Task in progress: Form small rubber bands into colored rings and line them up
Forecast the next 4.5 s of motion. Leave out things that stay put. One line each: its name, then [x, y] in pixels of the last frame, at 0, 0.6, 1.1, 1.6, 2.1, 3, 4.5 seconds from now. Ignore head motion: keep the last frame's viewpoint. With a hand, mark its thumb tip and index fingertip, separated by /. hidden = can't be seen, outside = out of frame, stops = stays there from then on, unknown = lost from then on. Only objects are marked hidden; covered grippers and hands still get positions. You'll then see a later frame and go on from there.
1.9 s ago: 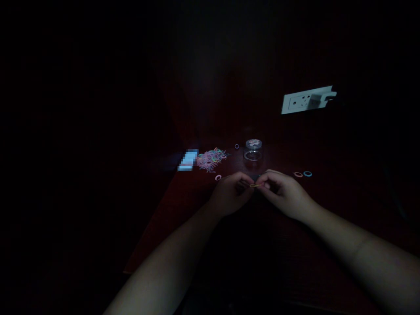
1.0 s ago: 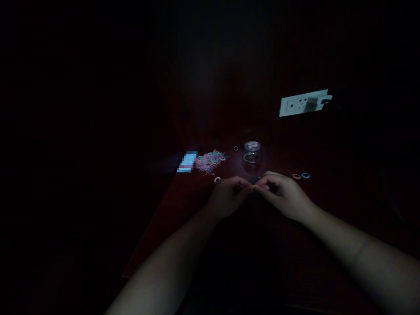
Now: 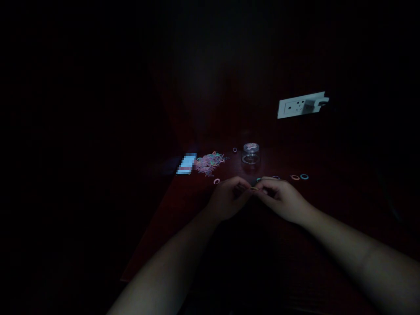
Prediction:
yellow rubber band ring: [253, 188] [253, 189] [238, 181] [233, 178] [232, 177] [235, 181] [236, 183]
left hand: [253, 191]/[251, 191] [251, 189]/[251, 192] [235, 178]/[234, 179] [230, 176]/[230, 177] [230, 177]/[230, 177] [237, 183]/[236, 181] [240, 183]/[240, 183]
right hand: [254, 192]/[256, 198] [255, 190]/[255, 197] [265, 176]/[264, 180] [264, 178]/[263, 181] stops

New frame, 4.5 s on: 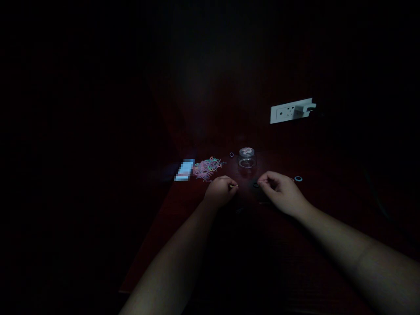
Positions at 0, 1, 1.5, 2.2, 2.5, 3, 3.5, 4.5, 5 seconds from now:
left hand: [237, 187]/[238, 187] [202, 182]/[206, 180] [201, 178]/[204, 175] [202, 179]/[203, 179] [205, 180]/[205, 177] [206, 180]/[207, 181] [208, 181]/[209, 180] [209, 174]/[210, 174] [215, 177]/[218, 176]
right hand: [259, 182]/[259, 186] [259, 182]/[260, 187] [260, 182]/[260, 187] [259, 183]/[261, 188] [259, 183]/[261, 189] [257, 185]/[260, 191] [264, 176]/[266, 183] [280, 177]/[278, 179] [283, 202]/[281, 201]

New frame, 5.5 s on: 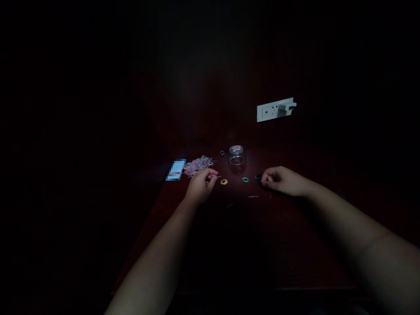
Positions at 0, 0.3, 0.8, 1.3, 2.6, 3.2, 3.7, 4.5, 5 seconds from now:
small bluish-purple rubber band: [219, 176] [243, 187] [244, 188] [244, 189] [244, 188] stops
left hand: [216, 177]/[218, 175] [240, 186]/[242, 184] [243, 188]/[245, 187] [241, 189]/[241, 188] [242, 190]/[240, 190] [241, 191]/[240, 189] [212, 213]/[204, 212] [203, 210]/[203, 211] [208, 182]/[206, 188]
right hand: [262, 186]/[263, 186] [245, 193]/[243, 190] [247, 190]/[247, 191] [247, 190]/[247, 192] [248, 190]/[247, 190] stops

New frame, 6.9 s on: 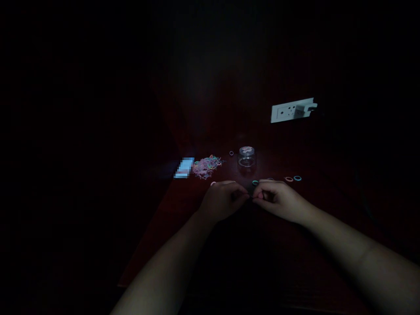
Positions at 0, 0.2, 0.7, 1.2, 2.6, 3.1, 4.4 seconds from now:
right hand: [255, 200]/[257, 202] [254, 200]/[256, 201] [256, 196]/[251, 194] [254, 196]/[252, 199] [256, 197]/[255, 199] stops

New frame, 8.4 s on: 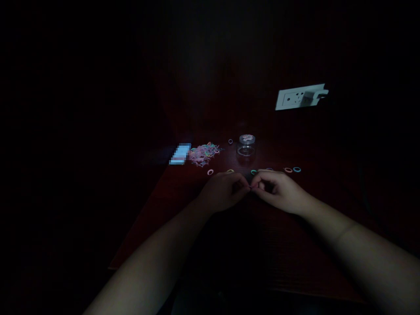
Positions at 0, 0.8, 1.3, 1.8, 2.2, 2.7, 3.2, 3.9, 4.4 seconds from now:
small bluish-purple rubber band: [250, 188] [249, 186] [256, 183] [273, 185] [278, 191] stops
left hand: [248, 189]/[247, 190] [243, 189]/[245, 189] [241, 188]/[242, 189] [239, 188]/[240, 190] [239, 189]/[239, 191] [239, 189]/[239, 191] [231, 198]/[230, 195] [213, 174]/[215, 177] [199, 169]/[203, 159]
right hand: [254, 190]/[254, 191] [254, 187]/[255, 190] [261, 183]/[262, 186] [278, 186]/[279, 188] [286, 192]/[284, 193] [285, 191]/[281, 190] [285, 193]/[278, 192] [278, 179]/[281, 179] [275, 176]/[279, 176]

